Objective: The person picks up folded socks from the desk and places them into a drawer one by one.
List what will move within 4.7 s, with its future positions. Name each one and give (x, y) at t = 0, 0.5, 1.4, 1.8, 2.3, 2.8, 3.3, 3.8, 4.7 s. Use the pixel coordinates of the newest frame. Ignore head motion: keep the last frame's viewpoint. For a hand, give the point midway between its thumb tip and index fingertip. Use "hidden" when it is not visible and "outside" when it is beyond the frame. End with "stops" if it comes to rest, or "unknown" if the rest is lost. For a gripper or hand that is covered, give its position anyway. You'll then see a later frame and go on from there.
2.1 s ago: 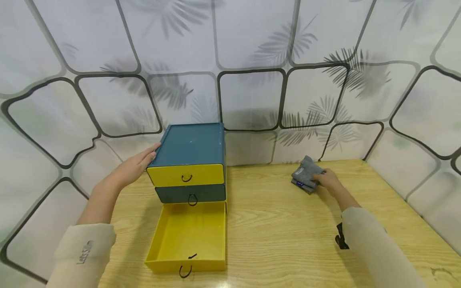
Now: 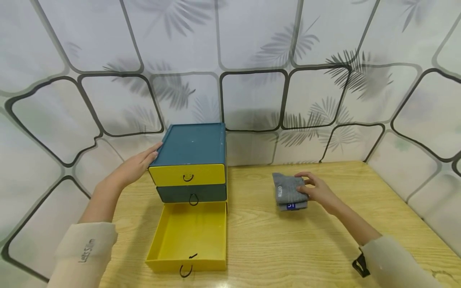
folded gray socks: (290, 191) (284, 196) (255, 210) (234, 221) (212, 227) (200, 231) (196, 236) stops
right hand: (295, 181) (289, 185) (259, 195) (238, 203) (216, 211) (202, 216) (202, 223) (185, 259) (184, 284)

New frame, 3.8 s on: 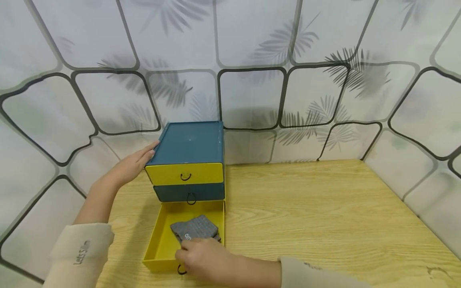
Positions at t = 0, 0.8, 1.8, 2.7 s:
yellow drawer with black loop handle: (187, 236) (187, 236) (192, 219) (193, 209)
right hand: (183, 260) (182, 285) (194, 240) (196, 217)

